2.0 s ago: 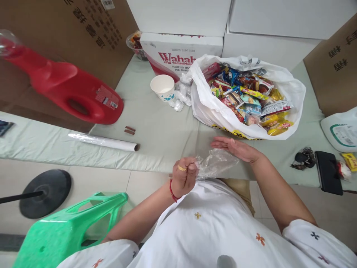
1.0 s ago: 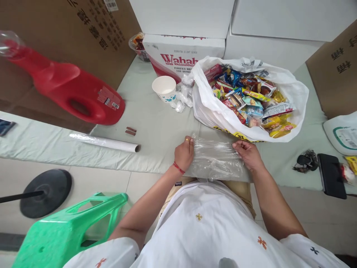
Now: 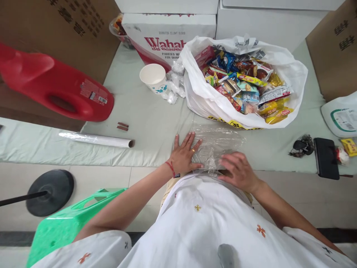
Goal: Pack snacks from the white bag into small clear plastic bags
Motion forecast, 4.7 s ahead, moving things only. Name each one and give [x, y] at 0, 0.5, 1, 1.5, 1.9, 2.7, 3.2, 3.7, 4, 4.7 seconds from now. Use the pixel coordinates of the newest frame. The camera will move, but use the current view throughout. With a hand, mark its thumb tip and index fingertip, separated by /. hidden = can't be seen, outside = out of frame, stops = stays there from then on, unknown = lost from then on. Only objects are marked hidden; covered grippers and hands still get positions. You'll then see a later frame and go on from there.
clear plastic film sheet: [216, 149] [219, 154] [218, 151] [218, 151] [212, 146] [208, 145] [210, 149] [217, 153] [219, 147] [216, 150]
left hand: [204, 167]/[201, 140] [201, 171]/[201, 141] [198, 171]/[202, 144] [197, 163]/[198, 143] [188, 135]/[190, 126] [176, 143]/[176, 132] [186, 131]/[181, 130] [203, 144]/[198, 142] [199, 123]/[199, 128] [205, 123]/[201, 121]
right hand: [220, 172]/[219, 160] [248, 182]/[239, 181] [253, 146]/[253, 142] [244, 129]/[242, 131] [189, 174]/[183, 160] [188, 172]/[185, 158] [181, 175]/[174, 163] [185, 175]/[180, 161] [187, 177]/[182, 163] [224, 136]/[222, 127]

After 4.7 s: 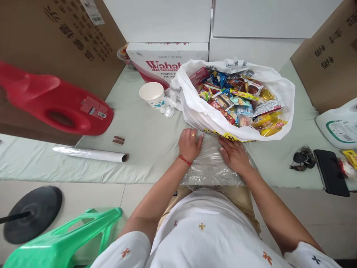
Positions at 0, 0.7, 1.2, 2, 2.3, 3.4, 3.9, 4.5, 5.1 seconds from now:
yellow and white snack packet: [244, 95] [244, 95] [244, 95] [244, 95] [244, 95] [244, 95] [244, 95] [252, 90] [260, 98]
left hand: [201, 135]/[198, 133] [210, 151]/[207, 143] [193, 136]/[194, 141] [188, 138]/[191, 136] [197, 142]/[203, 143] [201, 149]/[196, 135] stops
right hand: [221, 148]/[219, 139] [226, 148]/[221, 141] [227, 149]/[222, 143] [216, 197]/[213, 198] [222, 187]/[218, 178] [238, 151]/[236, 144] [260, 111]/[258, 107] [242, 99]/[251, 94] [267, 100]/[270, 102]

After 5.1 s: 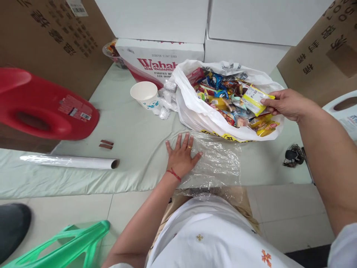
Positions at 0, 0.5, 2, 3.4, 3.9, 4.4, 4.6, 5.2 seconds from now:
yellow and white snack packet: [255, 100] [211, 166] [203, 163] [203, 163] [203, 163] [203, 163] [203, 163] hidden
mint green snack packet: hidden hidden [236, 163] [202, 158] stops
red snack stick packet: hidden hidden hidden hidden hidden hidden [233, 166] [205, 155]
left hand: [201, 152]/[193, 137] [194, 148]/[193, 137] stops
right hand: [261, 101]/[264, 104] [215, 174]/[217, 175] [239, 151]/[237, 151] unknown

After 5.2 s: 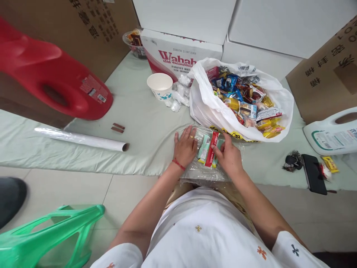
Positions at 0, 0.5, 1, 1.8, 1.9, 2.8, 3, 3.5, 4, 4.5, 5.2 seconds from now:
clear plastic film sheet: [210, 158] [211, 158] [209, 158] [213, 158] [215, 158] [220, 160] [216, 159] [220, 156] [220, 156] [216, 157] [217, 159]
left hand: [195, 140]/[196, 129] [196, 134]/[193, 136] [195, 136]/[190, 131] [199, 139]/[191, 139] [199, 140]/[192, 140] [194, 143]/[185, 142] [192, 160]/[187, 167] [212, 161]/[214, 154] [214, 169]/[213, 153] [214, 167]/[217, 160] [214, 167]/[217, 157]
right hand: [214, 145]/[221, 134] [207, 161]/[205, 152] [204, 162]/[198, 152] [206, 164]/[199, 154] [206, 165]/[199, 156] [206, 168]/[199, 159] [208, 169]/[200, 159] [210, 169]/[204, 155] [212, 173]/[216, 150] [207, 141]/[206, 136] [208, 129]/[208, 132]

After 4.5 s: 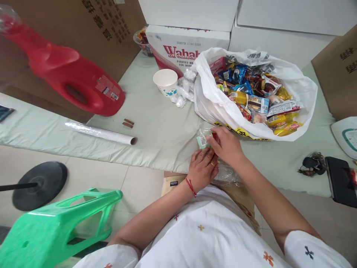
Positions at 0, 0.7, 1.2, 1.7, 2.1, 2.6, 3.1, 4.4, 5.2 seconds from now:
clear plastic film sheet: [219, 155] [220, 156] [222, 159] [223, 161] [221, 161] [222, 158] [222, 159] [224, 156] [208, 156]
mint green snack packet: [202, 142] [205, 144] [207, 144] [210, 144] [209, 142] [207, 145] [207, 148] [209, 143] [200, 140]
red snack stick packet: [215, 141] [214, 143] [215, 149] [216, 149] [216, 150] [213, 157] [213, 157] [218, 145] [215, 141]
left hand: [217, 165]/[220, 157] [216, 165]/[220, 154] [215, 165]/[219, 155] [214, 164]/[219, 154] [214, 163]/[219, 154] [201, 167]/[199, 163] [216, 187]/[216, 190] [209, 162]/[219, 160] [208, 162]/[209, 164]
right hand: [209, 138]/[209, 132] [211, 125]/[211, 128] [209, 128]/[211, 133] [216, 128]/[217, 131] [218, 134]/[215, 129] [213, 149]/[204, 142] [212, 150]/[202, 144] [241, 153]/[243, 156] [201, 137]/[201, 140]

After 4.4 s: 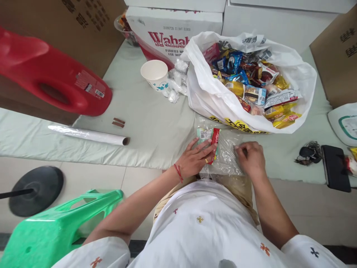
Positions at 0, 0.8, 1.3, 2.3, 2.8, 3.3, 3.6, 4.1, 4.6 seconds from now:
clear plastic film sheet: [221, 151] [205, 152] [208, 150] [215, 151] [213, 155] [211, 156] [211, 156] [210, 154] [208, 148]
mint green snack packet: [205, 139] [195, 137] hidden hidden [207, 150] [206, 151] stops
red snack stick packet: [215, 141] [212, 137] [210, 135] [211, 139] [215, 149] stops
left hand: [206, 159]/[216, 156] [205, 159]/[206, 161] [198, 131]/[195, 124] [208, 130]/[216, 137] [209, 139]/[215, 135] [209, 140]/[215, 136] [209, 140]/[215, 136] [209, 140]/[215, 136] [212, 144]/[210, 145]
right hand: [238, 147]/[241, 150] [197, 133]/[197, 137] [195, 142]/[194, 142] [193, 149]/[192, 144] [233, 168]/[233, 154] [224, 181]/[213, 176] [216, 189]/[210, 188] [218, 178]/[207, 176] [212, 150]/[204, 151]

